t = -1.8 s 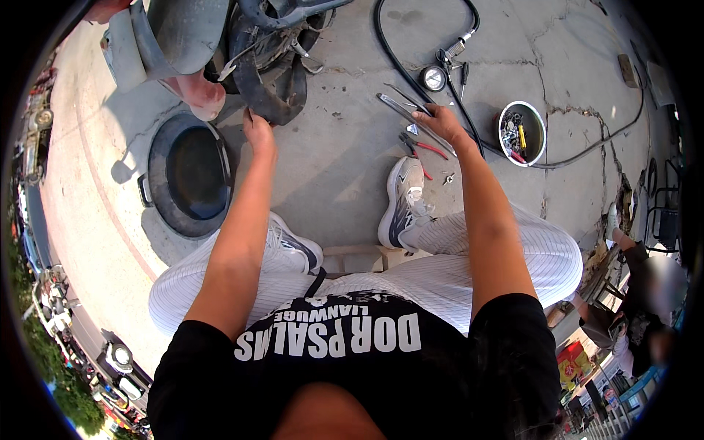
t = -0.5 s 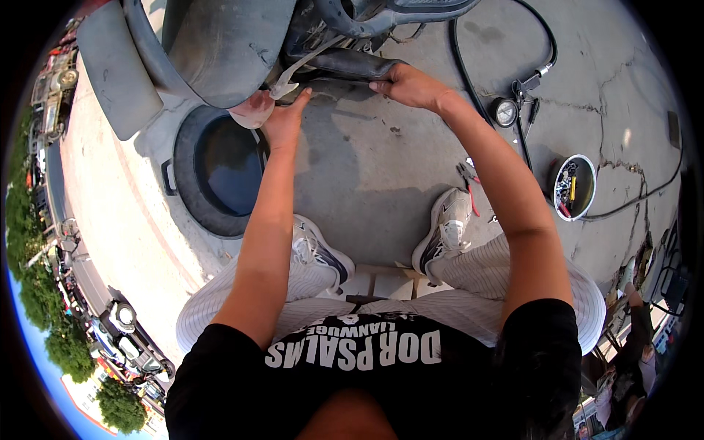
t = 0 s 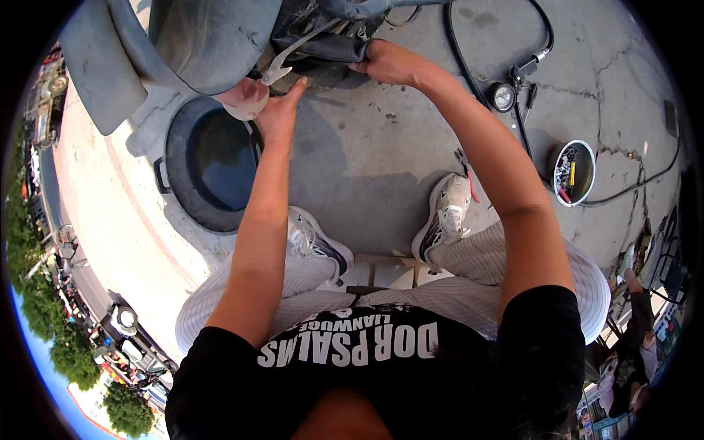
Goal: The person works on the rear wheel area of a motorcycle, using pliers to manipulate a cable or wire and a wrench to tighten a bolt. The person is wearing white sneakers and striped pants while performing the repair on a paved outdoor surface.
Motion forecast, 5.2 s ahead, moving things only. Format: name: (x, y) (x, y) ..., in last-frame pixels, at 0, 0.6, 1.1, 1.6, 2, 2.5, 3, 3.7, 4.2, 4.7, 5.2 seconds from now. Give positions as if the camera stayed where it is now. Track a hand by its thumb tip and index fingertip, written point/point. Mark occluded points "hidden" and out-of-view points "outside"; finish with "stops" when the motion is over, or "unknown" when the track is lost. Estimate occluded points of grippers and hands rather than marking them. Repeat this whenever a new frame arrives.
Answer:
thin metal tire lever: hidden (328, 133) (305, 128) (284, 125) (279, 123) (282, 124) (284, 128) (281, 130) (286, 133) (285, 136) (284, 138)
black rubber inner tube: (332, 48) (340, 82) (349, 73) (339, 82) (339, 82) (329, 79) (267, 82) (262, 84) (270, 81) (264, 80) (260, 81)
left hand: (302, 79)/(267, 70) (287, 78)/(269, 74) (286, 83)/(265, 75) (273, 76)/(263, 70) (294, 91)/(285, 86) (288, 92)/(279, 91) (291, 90)/(284, 82) (288, 91)/(279, 89) (288, 88)/(278, 87) (288, 89)/(280, 83) (287, 88)/(277, 90)
right hand: (353, 68)/(359, 69) (312, 100)/(313, 91) (321, 84)/(324, 93) (277, 102)/(279, 108) (270, 103)/(277, 101) (366, 94)/(344, 91) (286, 64)/(286, 64) (289, 62)/(289, 59) (292, 63)/(291, 61) (289, 61)/(289, 58) (289, 62)/(293, 56)

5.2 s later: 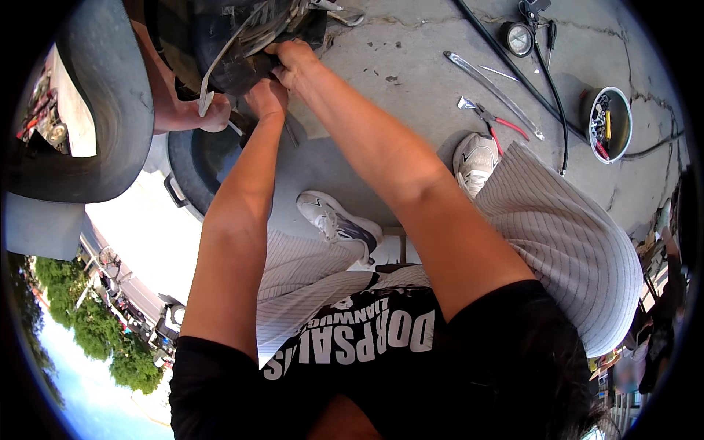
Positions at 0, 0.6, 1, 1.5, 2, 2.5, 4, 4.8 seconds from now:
thin metal tire lever: (286, 121) (268, 96) (263, 105) (250, 104) (252, 102) (254, 100) (345, 103) (414, 127)
black rubber inner tube: (242, 73) (258, 65) (267, 61) (262, 66) (249, 73) (253, 74) (260, 54) (287, 39)
left hand: (275, 70)/(267, 74) (275, 78)/(269, 77) (280, 104)/(272, 101) (258, 101)/(251, 95) (248, 91)/(239, 83) (260, 93)/(255, 88) (359, 84)/(367, 85) (412, 115)/(412, 106)
right hand: (265, 46)/(268, 37) (268, 41)/(268, 38) (271, 42)/(270, 37) (270, 43)/(268, 36) (268, 45)/(265, 33) (293, 28)/(264, 30) (275, 25)/(284, 39) (411, 68)/(419, 55)

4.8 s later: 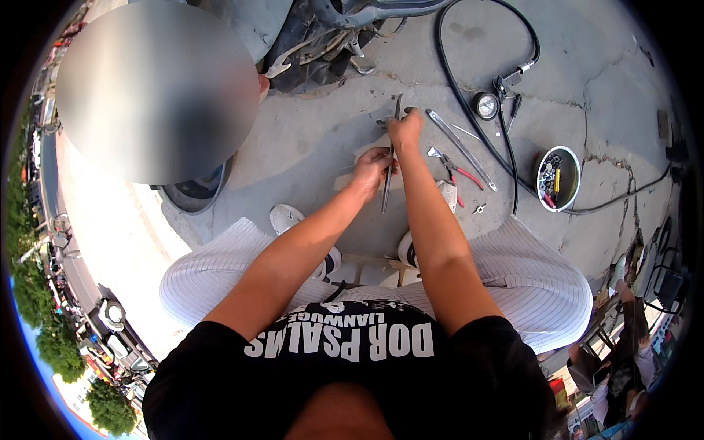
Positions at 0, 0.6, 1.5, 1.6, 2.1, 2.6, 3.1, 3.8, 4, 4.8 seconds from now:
thin metal tire lever: (391, 156) (421, 101) stops
black rubber inner tube: (308, 70) (313, 82) (308, 75) (300, 75) (291, 68) (298, 72) (296, 70) (290, 81) (286, 77) (313, 63)
scooter rear wheel with black tire: (308, 44) (324, 37) (327, 30) (317, 34) (313, 33) (330, 29) (334, 25) (354, 36) (358, 37) (382, 30)
left hand: (389, 155)/(390, 149) (305, 82)/(291, 66) (287, 90)/(274, 75) (285, 88)/(277, 76) (300, 83)/(284, 70) (280, 85)/(263, 73) (283, 79)/(257, 72) (309, 92)/(300, 90) (305, 118)/(308, 94) (306, 85)/(304, 82)
right hand: (396, 119)/(404, 111) (411, 49)/(418, 39) (367, 67)/(365, 65) (318, 87)/(315, 87) (304, 47)/(302, 59) (304, 105)/(294, 106) (313, 77)/(310, 67) (301, 74)/(322, 77) (305, 77)/(323, 72) (336, 83)/(327, 75)

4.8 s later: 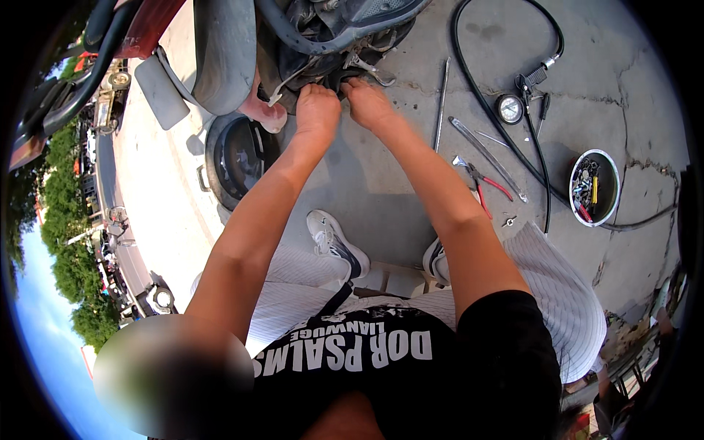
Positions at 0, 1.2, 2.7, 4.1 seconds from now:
black rubber inner tube: (328, 81) (306, 84) (325, 91) (326, 91)
scooter rear wheel with black tire: (310, 60) (304, 62) (310, 66) (324, 74)
left hand: (325, 102)/(324, 99) (324, 103)/(327, 84) (329, 120)/(327, 116) (324, 121)/(324, 119)
right hand: (354, 98)/(346, 90) (302, 82)/(311, 77) (342, 92)/(332, 79) (336, 103)/(332, 80)

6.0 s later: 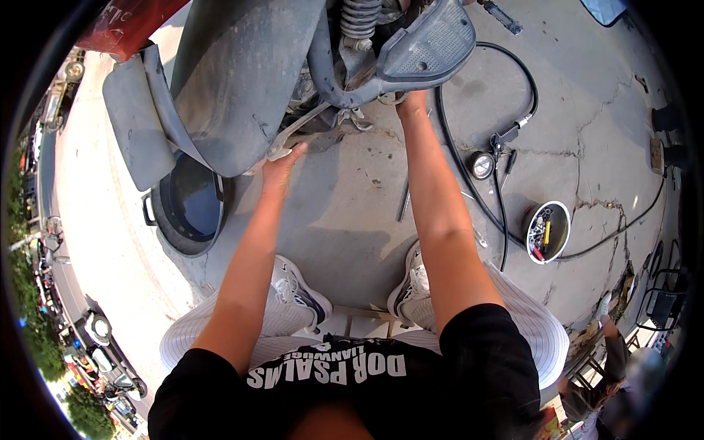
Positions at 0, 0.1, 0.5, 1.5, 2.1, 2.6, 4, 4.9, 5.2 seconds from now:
scooter rear wheel with black tire: (313, 115) (302, 112) (296, 104) (288, 102) (287, 103) (298, 103) (297, 104) (301, 104) (293, 106)
left hand: (300, 150)/(281, 132) (300, 148)/(280, 131) (299, 150)/(282, 134) (293, 158)/(277, 135) (281, 162)/(271, 143) (280, 154)/(274, 132) (288, 161)/(282, 140) (296, 150)/(286, 135) (297, 147)/(286, 131)
right hand: (407, 68)/(405, 60) (383, 95)/(391, 87) (314, 139)/(312, 121) (315, 145)/(300, 127) (309, 149)/(288, 135) (328, 134)/(324, 106) (307, 147)/(298, 132) (366, 82)/(366, 84) (346, 131)/(348, 123)

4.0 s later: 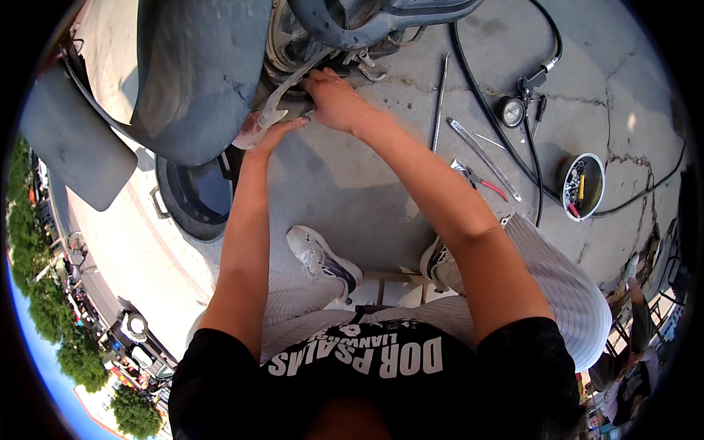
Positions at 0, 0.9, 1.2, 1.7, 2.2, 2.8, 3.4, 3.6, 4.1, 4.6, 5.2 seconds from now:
scooter rear wheel with black tire: (299, 60) (303, 60) (294, 63) (291, 59) (281, 64) (277, 63) (292, 56) (295, 57) (290, 62) (281, 60) (285, 59)
left hand: (298, 123)/(289, 101) (305, 110)/(292, 95) (305, 106)/(290, 91) (308, 105)/(289, 88) (309, 106)/(290, 88) (303, 109)/(286, 89) (309, 108)/(297, 86) (304, 109)/(287, 90) (311, 109)/(289, 87) (313, 111)/(292, 90) (311, 112)/(284, 85)
right hand: (317, 104)/(304, 91) (374, 28)/(375, 30) (359, 82)/(361, 73) (325, 72)/(335, 67) (328, 92)/(319, 73) (314, 99)/(302, 91) (322, 101)/(302, 76) (341, 88)/(333, 59) (318, 77)/(323, 71) (314, 99)/(300, 88) (302, 93)/(287, 81)

